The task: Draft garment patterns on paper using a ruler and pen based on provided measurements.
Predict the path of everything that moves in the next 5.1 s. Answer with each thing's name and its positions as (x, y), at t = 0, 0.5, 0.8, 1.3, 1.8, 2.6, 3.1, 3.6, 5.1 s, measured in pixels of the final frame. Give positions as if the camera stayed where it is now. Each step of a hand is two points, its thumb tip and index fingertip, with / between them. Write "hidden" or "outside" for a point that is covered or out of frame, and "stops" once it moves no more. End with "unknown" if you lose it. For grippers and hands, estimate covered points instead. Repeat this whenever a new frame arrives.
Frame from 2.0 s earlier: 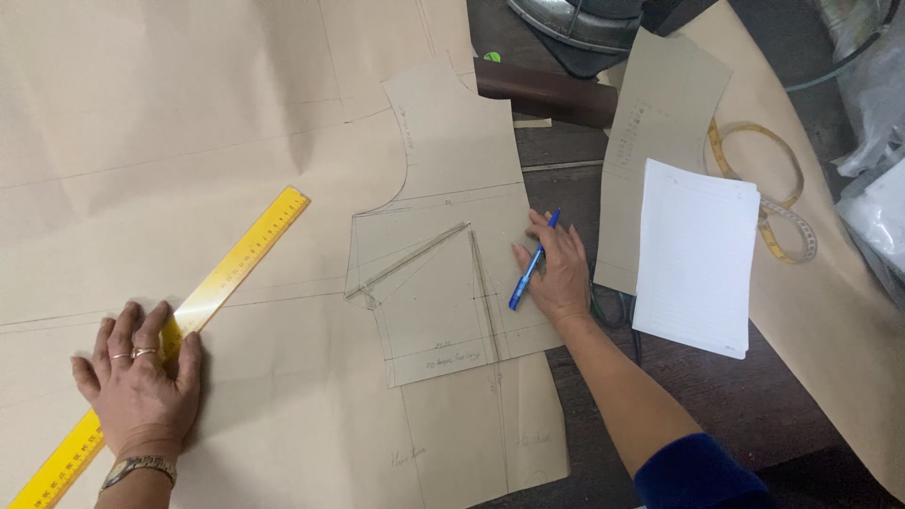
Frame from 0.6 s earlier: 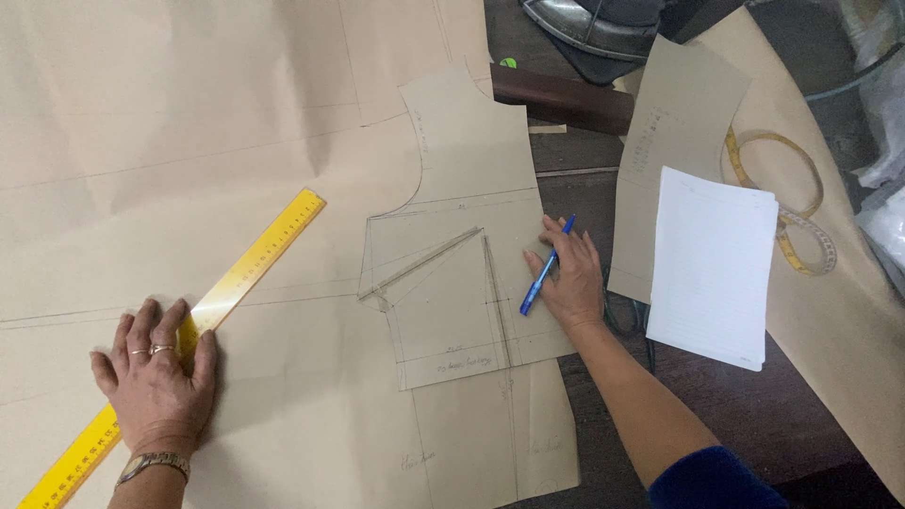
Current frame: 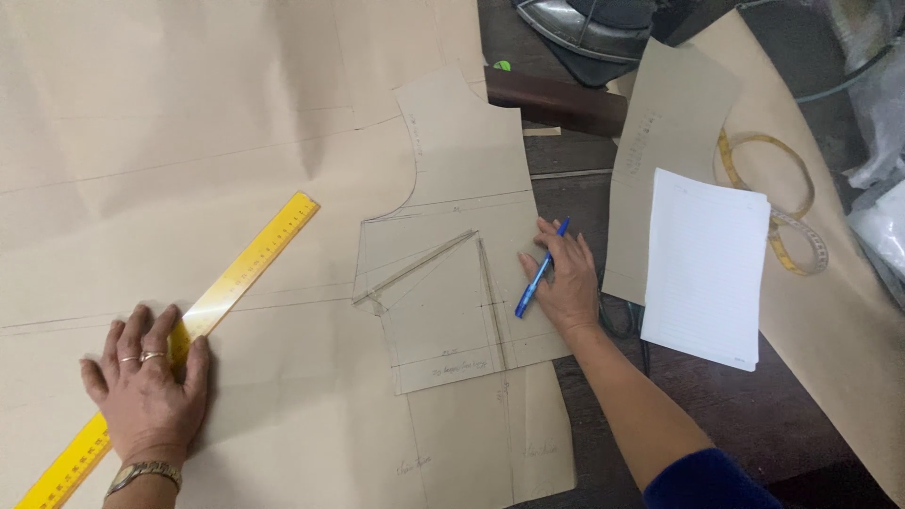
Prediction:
blue ballpoint pen: (543, 267) (542, 269) (565, 278) (633, 276) (591, 318) (566, 434) (561, 440) (576, 457) (567, 413)
narrow pattern piece with written measurements: (665, 150) (665, 150) (665, 150) (680, 154) (674, 167) stops
stack of white paper sheets: (706, 269) (706, 269) (706, 269) (748, 249) stops
left hand: (201, 346)/(174, 314) (198, 338)/(171, 307) (197, 337)/(172, 308) (205, 342)/(172, 306) (206, 339)/(178, 306) (193, 336)/(172, 305) (201, 341)/(176, 307) (499, 454)/(549, 420) (547, 450)/(541, 433)
right hand: (522, 258)/(535, 249) (524, 255)/(539, 224) (552, 261)/(555, 246) (617, 250)/(619, 250) (570, 296)/(579, 295) (544, 423)/(556, 417) (555, 428)/(568, 430) (566, 444)/(585, 442) (556, 390)/(556, 391)

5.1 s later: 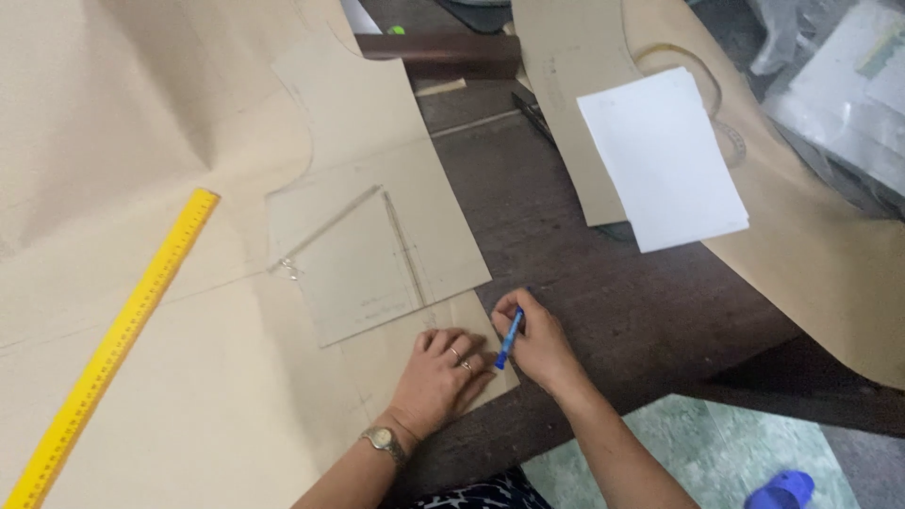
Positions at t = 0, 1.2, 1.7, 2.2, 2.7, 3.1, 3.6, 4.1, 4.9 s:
blue ballpoint pen: (511, 336) (544, 360) (528, 372) (532, 369) (522, 370) (524, 364) (550, 375) (546, 376) (542, 371)
left hand: (495, 374)/(488, 360) (497, 351)/(500, 338) (504, 336)/(502, 332) (491, 371)/(497, 359) (494, 378)/(499, 366) (493, 385)/(496, 374) (491, 384)/(498, 373) (491, 382)/(495, 367) (492, 391)/(504, 380)
right hand: (495, 317)/(497, 319) (523, 344)/(526, 335) (510, 363)/(520, 357) (523, 357)/(524, 345) (512, 366)/(516, 350) (524, 361)/(521, 349) (537, 344)/(528, 348) stops

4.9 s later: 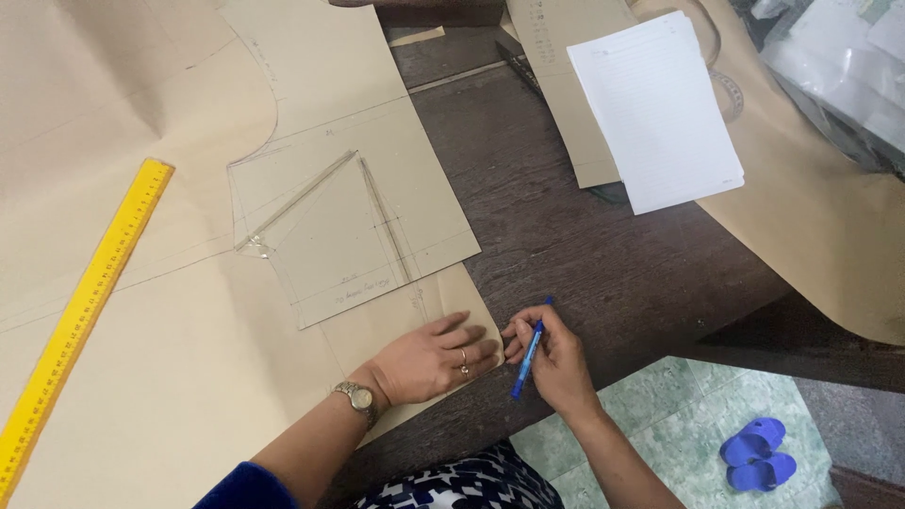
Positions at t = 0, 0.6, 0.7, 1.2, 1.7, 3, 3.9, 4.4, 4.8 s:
blue ballpoint pen: (532, 349) (528, 309) (522, 289) (478, 213) (449, 215) (460, 230) stops
left hand: (481, 372)/(493, 360) (470, 352)/(490, 339) (452, 335)/(472, 311) (239, 295)/(227, 274) (257, 291)/(252, 279) (274, 292)/(273, 286) (296, 304)/(286, 289) stops
right hand: (521, 322)/(514, 324) (515, 289)/(514, 291) (511, 269)/(512, 271) (468, 204)/(472, 205) (459, 218)/(453, 212) (462, 221)/(461, 219) stops

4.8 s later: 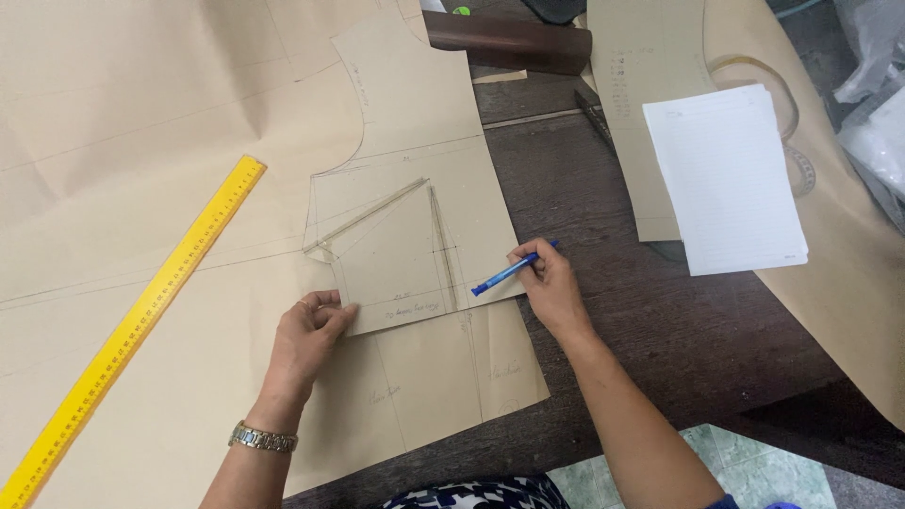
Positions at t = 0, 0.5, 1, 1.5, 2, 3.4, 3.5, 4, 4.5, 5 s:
blue ballpoint pen: (511, 269) (510, 271) (546, 281) (558, 269) (632, 267) (664, 306) (664, 306) (663, 306) (663, 307) (677, 321)
bodice pattern piece with taped darts: (413, 184) (411, 185) (413, 185) (417, 196) (550, 164) (645, 187) (644, 187) (642, 189) (642, 190) (667, 203)
left hand: (350, 313)/(342, 301) (352, 307)/(340, 300) (345, 311)/(343, 305) (327, 319)/(316, 322) (364, 309)/(359, 276) (722, 1)/outside (600, 30)/(608, 17) (478, 44)/(491, 34) unknown
right hand: (516, 260)/(515, 258) (513, 260)/(513, 259) (522, 246)/(527, 267) (533, 232)/(520, 227) (582, 222)/(588, 222) (652, 255)/(655, 251) (652, 259)/(656, 255) (650, 249)/(654, 244) (652, 253)/(656, 247) (667, 267)/(663, 274)

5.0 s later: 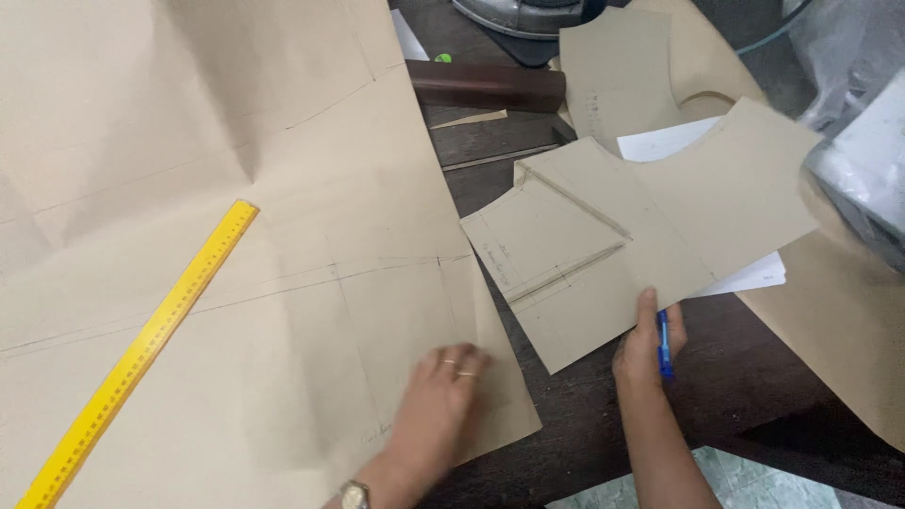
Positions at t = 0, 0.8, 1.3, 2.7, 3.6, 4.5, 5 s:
blue ballpoint pen: (663, 344) (659, 417) (653, 429) (643, 428) stops
bodice pattern piece with taped darts: (643, 230) (654, 295) (647, 306) (641, 304) stops
left hand: (465, 411)/(494, 364) (498, 375)/(497, 333) (501, 377)/(504, 337) (497, 375)/(497, 335) (495, 374)/(491, 334) (496, 374)/(491, 334) (311, 306)/(298, 283)
right hand: (649, 291)/(647, 298) (654, 360)/(650, 356) (633, 373)/(634, 402) (622, 374)/(621, 396) (622, 373)/(626, 404) (622, 373)/(621, 396) (621, 372)/(624, 404)

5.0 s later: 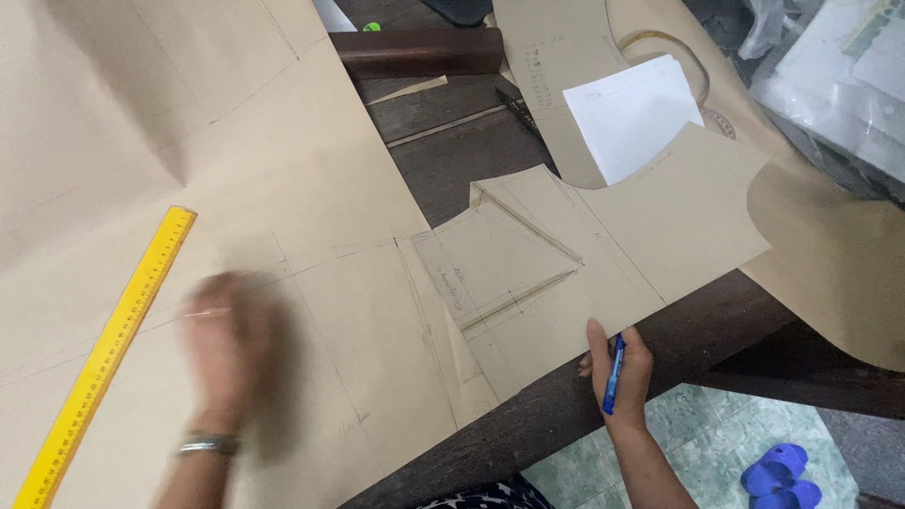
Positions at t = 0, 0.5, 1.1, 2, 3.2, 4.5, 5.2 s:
blue ballpoint pen: (614, 373) (636, 356) (476, 365) (610, 401) (549, 355) (551, 362) (551, 364)
long yellow ruler: (96, 369) (98, 371) (397, 269) (605, 355) (531, 349) (537, 346) (542, 345)
bodice pattern piece with taped darts: (595, 252) (576, 246) (576, 246) (568, 246) (346, 250) (353, 264) (353, 265)
left hand: (267, 305)/(250, 283) (116, 372)/(86, 370) (390, 269)/(382, 258) (428, 251)/(420, 254) (223, 349)/(213, 359) (227, 350)/(221, 365) (226, 351)/(221, 365)
right hand: (590, 324)/(596, 355) (628, 320)/(645, 307) (443, 356)/(458, 280) (585, 389)/(594, 346) (528, 357)/(511, 317) (532, 358)/(513, 331) (536, 359)/(513, 333)

